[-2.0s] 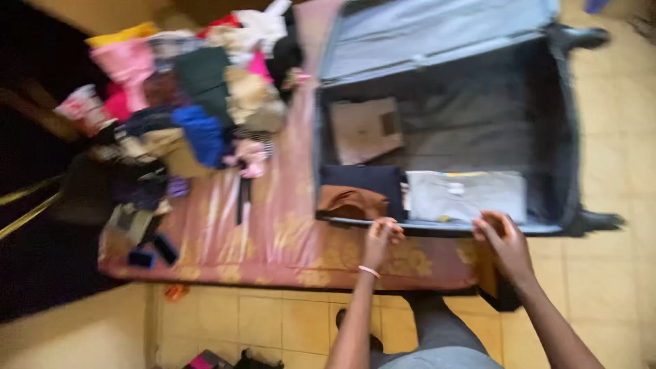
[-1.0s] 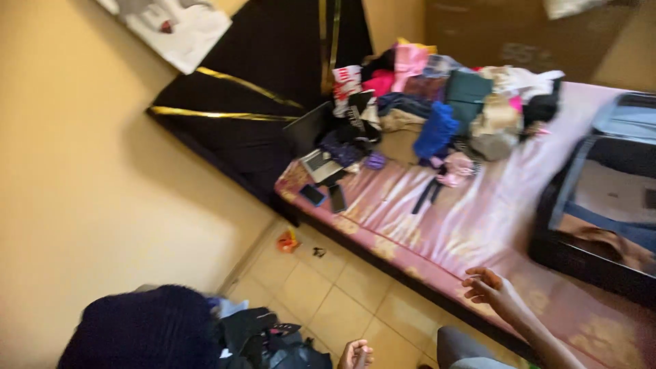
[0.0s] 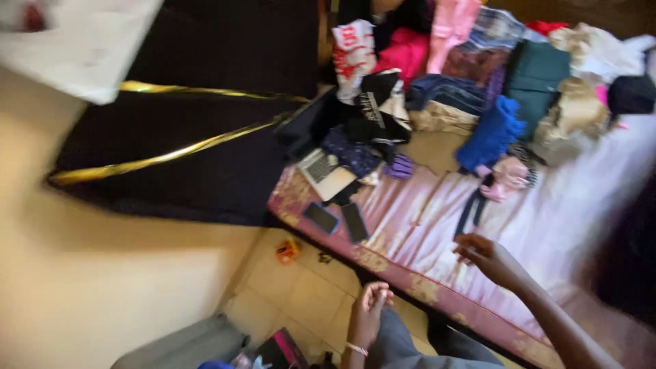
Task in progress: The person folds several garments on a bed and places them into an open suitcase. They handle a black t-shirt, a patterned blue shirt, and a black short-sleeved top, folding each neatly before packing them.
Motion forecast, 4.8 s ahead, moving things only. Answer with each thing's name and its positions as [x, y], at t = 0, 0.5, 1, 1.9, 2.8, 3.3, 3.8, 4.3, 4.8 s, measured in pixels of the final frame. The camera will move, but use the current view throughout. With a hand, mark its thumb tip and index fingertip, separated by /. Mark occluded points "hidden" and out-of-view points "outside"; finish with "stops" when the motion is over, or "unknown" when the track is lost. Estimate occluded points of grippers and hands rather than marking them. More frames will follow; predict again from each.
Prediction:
black t-shirt with white diamond print: [379, 108] [379, 108] [409, 76] [576, 353] [548, 355] [469, 303] [471, 307] [457, 327] [511, 333]
left hand: [382, 290]/[386, 286] [367, 178]/[369, 179] [382, 127]/[388, 129] [604, 355]/[609, 348] [527, 368]/[522, 358] [500, 295]/[508, 290] [462, 276]/[460, 270] outside/[502, 351] [445, 305]/[448, 292]
right hand: [463, 248]/[456, 241] [423, 143]/[427, 144] [417, 117]/[416, 108] [579, 356]/[580, 339] outside/[588, 348] [491, 336]/[516, 319] [613, 360]/[590, 341] [492, 363]/[501, 328] outside

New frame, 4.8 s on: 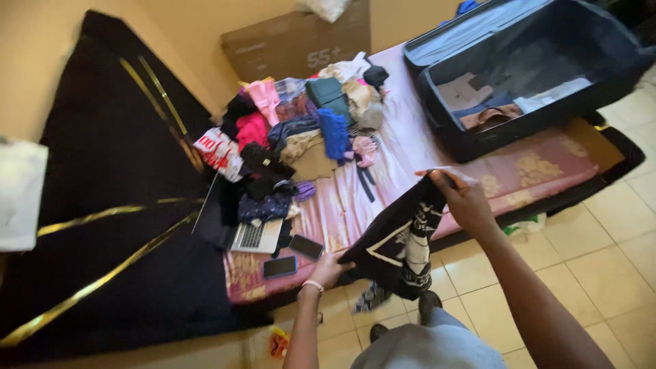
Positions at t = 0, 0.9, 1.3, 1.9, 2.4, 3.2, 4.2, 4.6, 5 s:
black t-shirt with white diamond print: [400, 244] [379, 219] [362, 176] [391, 232] [383, 230] [370, 203] [384, 202] [351, 205] [341, 224]
left hand: [355, 269]/[352, 261] [290, 199]/[286, 192] [278, 160]/[276, 152] [355, 304]/[361, 301] [371, 338]/[373, 339] [401, 186]/[400, 188] [388, 191]/[389, 194] [315, 226]/[315, 227] [302, 229]/[303, 233]
right hand: [432, 174]/[424, 173] [436, 158]/[452, 161] [450, 93]/[459, 108] [457, 248]/[469, 252] [451, 291]/[456, 299] [413, 192]/[417, 191] [419, 198]/[424, 196] [362, 210]/[363, 211] [312, 232]/[311, 232]

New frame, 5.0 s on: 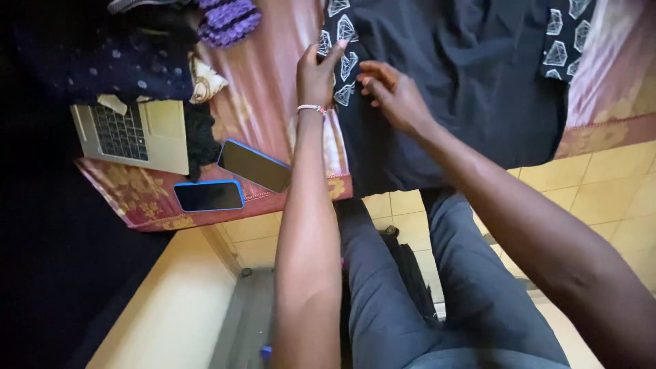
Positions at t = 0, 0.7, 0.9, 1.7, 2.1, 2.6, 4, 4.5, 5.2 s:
black t-shirt with white diamond print: [451, 82] [438, 77] [436, 76] [462, 91] [478, 101] [524, 132] [548, 87] [561, 84] [483, 87]
left hand: [334, 42]/[330, 43] [336, 53]/[328, 38] [333, 49]/[322, 23] [359, 43]/[347, 47] [357, 49]/[344, 50] [416, 50]/[402, 31] [438, 93]/[432, 101] [455, 96]/[448, 101] [360, 95]/[359, 97]
right hand: [366, 81]/[360, 68] [385, 30]/[363, 28] [398, 26]/[363, 26] [352, 184]/[363, 187] [367, 184]/[380, 189] [407, 204]/[412, 195] [448, 195]/[460, 189] [471, 212]/[479, 203] [497, 178]/[495, 168]

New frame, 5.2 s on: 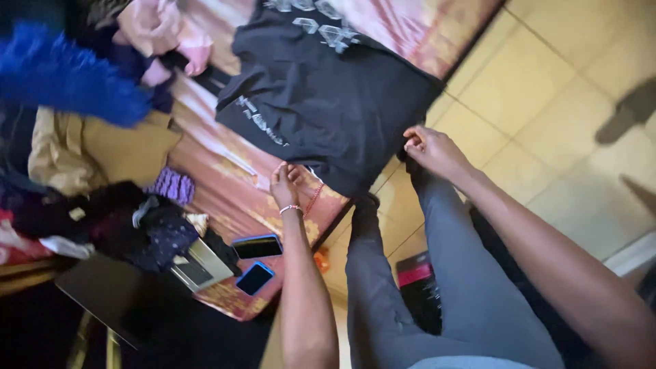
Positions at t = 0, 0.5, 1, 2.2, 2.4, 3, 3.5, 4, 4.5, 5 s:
black t-shirt with white diamond print: [328, 103] [268, 99] [259, 102] [244, 124] [256, 110] [247, 134] [266, 132] [230, 107] [233, 85] [234, 80]
left hand: [282, 164]/[286, 164] [290, 178]/[290, 175] [300, 186]/[308, 189] [285, 208]/[290, 219] [300, 206]/[304, 211] [235, 181]/[231, 179] [232, 155]/[226, 159] [246, 133]/[247, 144] outside/[253, 0] outside
right hand: [407, 146]/[407, 136] [206, 130]/[210, 122] [191, 110]/[203, 108] unknown

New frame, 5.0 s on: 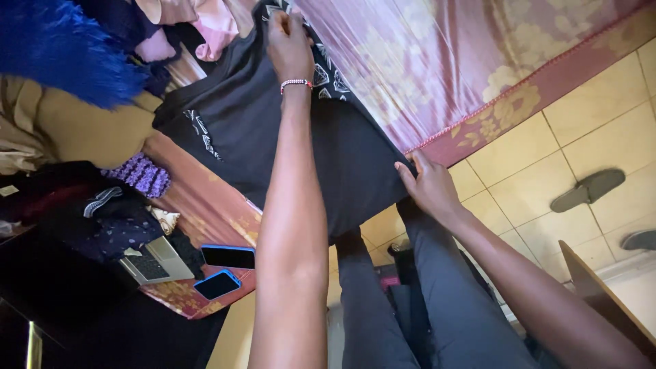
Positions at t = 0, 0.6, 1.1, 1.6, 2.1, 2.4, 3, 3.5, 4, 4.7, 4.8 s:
black t-shirt with white diamond print: [287, 133] [271, 126] [266, 139] [270, 142] [278, 152] [284, 157] [271, 156] [269, 160] [286, 168] [325, 190] [319, 196]
left hand: [296, 7]/[297, 21] [300, 15]/[295, 23] [261, 105]/[266, 101] [338, 141]/[342, 151] [333, 150]/[333, 155] [334, 157]/[332, 161] [367, 188]/[357, 197] [397, 222]/[390, 229] [412, 230]/[407, 225] [330, 257]/[323, 247] [334, 258]/[328, 248]
right hand: [396, 166]/[409, 161] [385, 176]/[399, 166] [370, 189]/[379, 176] [389, 201]/[398, 190] [417, 241]/[417, 225] [411, 250]/[402, 232] [426, 230]/[426, 217] [413, 215]/[413, 204] [397, 223]/[400, 212] [404, 236]/[408, 224] [407, 243]/[413, 232]

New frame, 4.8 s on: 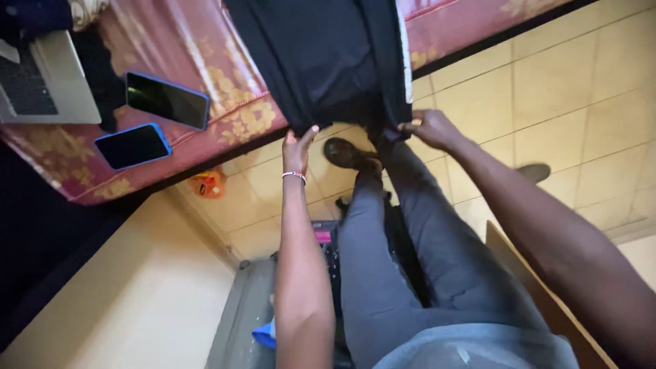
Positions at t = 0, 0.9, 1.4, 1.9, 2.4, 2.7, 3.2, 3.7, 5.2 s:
black t-shirt with white diamond print: [323, 41] [350, 20] [350, 26] [357, 24] [352, 18] [351, 27] [346, 60] [321, 2] outside
left hand: [315, 127]/[308, 120] [330, 152]/[323, 166] [318, 153]/[317, 155] [321, 152]/[317, 152] [317, 154]/[311, 158] [318, 159]/[311, 161] [324, 205]/[311, 200] [280, 123]/[290, 127] outside
right hand: [402, 125]/[408, 120] [457, 123]/[463, 121] [459, 131]/[462, 134] [453, 132]/[457, 135] [453, 138]/[449, 136] [449, 138]/[446, 137] [465, 176]/[459, 156] [475, 37]/[450, 65] outside

